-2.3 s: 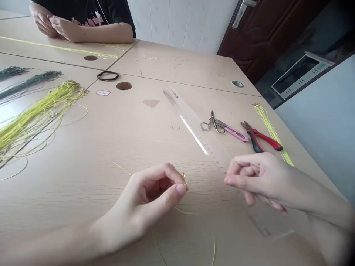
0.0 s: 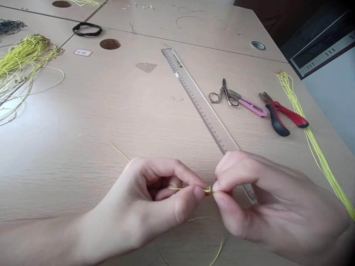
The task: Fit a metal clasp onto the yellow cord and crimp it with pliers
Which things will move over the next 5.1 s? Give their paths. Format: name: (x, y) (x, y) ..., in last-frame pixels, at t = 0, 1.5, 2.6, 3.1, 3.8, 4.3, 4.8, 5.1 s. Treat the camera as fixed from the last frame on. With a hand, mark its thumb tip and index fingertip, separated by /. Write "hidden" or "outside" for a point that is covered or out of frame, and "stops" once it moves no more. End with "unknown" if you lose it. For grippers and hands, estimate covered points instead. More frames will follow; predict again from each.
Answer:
yellow cord with metal clasp: (208, 191) (209, 196) (210, 197) (210, 201) (208, 203) stops
left hand: (205, 194)/(203, 208) (203, 196)/(202, 211) (204, 199)/(199, 217) (201, 201)/(196, 220) (195, 208)/(193, 221) (197, 205)/(199, 215) (196, 207)/(195, 219) (194, 209)/(192, 222)
right hand: (214, 194)/(228, 205) (222, 196)/(227, 215) (225, 203)/(231, 225) (230, 216)/(231, 231) (231, 205)/(223, 205) (211, 201)/(229, 220) (211, 200)/(230, 222) (214, 201)/(232, 224)

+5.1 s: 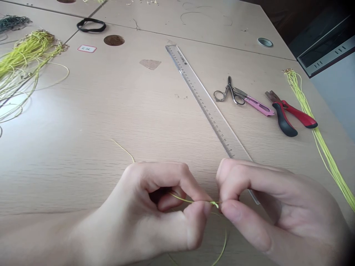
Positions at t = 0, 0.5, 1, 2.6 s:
yellow cord with metal clasp: (215, 204) (214, 204) (213, 204) (206, 184)
left hand: (199, 208)/(197, 221) (200, 209)/(196, 225) (198, 207)/(194, 221) (209, 182)/(193, 202)
right hand: (220, 201)/(239, 224) (214, 199)/(228, 217) (217, 199)/(234, 221) (220, 195)/(213, 188)

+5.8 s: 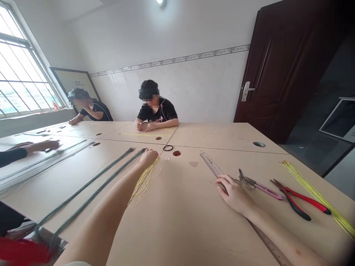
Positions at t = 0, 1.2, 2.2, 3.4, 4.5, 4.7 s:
left hand: (161, 155)/(161, 153) (161, 157)/(161, 154) (149, 124)/(147, 123) unknown
right hand: (217, 187)/(216, 183) (217, 186)/(216, 183) (217, 187)/(215, 183) (217, 188)/(216, 183) (236, 205)/(233, 207) (236, 206)/(239, 214)

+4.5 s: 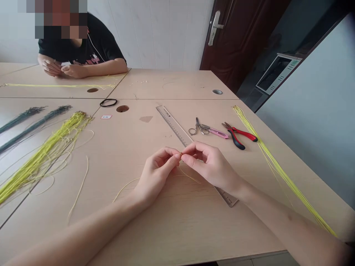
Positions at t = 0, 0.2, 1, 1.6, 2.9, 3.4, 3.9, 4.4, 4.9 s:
yellow cord with metal clasp: (181, 155) (183, 159) (184, 161) (184, 164) (183, 162) (182, 158) stops
red and black pliers: (237, 134) (237, 134) (237, 134) (237, 134) (230, 131) (228, 127) (217, 129) (201, 154) (199, 156)
left hand: (180, 154)/(181, 160) (182, 157)/(184, 162) (185, 163)/(187, 172) (184, 162)/(185, 172) (184, 163)/(185, 173) (184, 161)/(186, 171) (184, 159)/(184, 169) stops
right hand: (183, 156)/(180, 159) (184, 157)/(186, 164) (183, 155)/(184, 165) (186, 158)/(187, 166) (230, 139)/(235, 133) (224, 133)/(228, 129) (229, 120)/(209, 134) (201, 156)/(199, 157) (199, 154)/(199, 155)

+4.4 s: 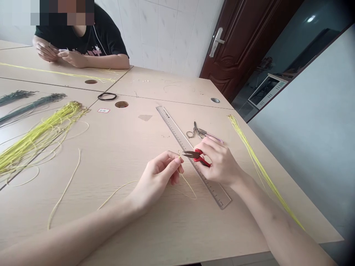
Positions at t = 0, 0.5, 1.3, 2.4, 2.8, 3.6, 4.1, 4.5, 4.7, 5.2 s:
yellow cord with metal clasp: (180, 157) (180, 158) (181, 160) (183, 147) (177, 152) (177, 156) (180, 161) (180, 163) stops
red and black pliers: (199, 156) (197, 157) (198, 160) (194, 154) (191, 159) (229, 134) (227, 137) (224, 136) (223, 136) (222, 141)
left hand: (181, 158)/(181, 170) (180, 159)/(180, 169) (182, 161)/(181, 171) (164, 157)/(166, 170) (180, 155)/(180, 160) (179, 157)/(174, 169) (182, 162)/(178, 172) (182, 166)/(177, 175) (183, 165)/(177, 174) (185, 169)/(181, 177)
right hand: (198, 158)/(197, 158) (197, 156)/(197, 157) (199, 162)/(200, 165) (195, 165)/(198, 166) (193, 167)/(193, 167) (225, 137)/(229, 134) (223, 139)/(226, 137) (220, 139)/(224, 136) (220, 138)/(224, 137) (183, 165)/(180, 166)

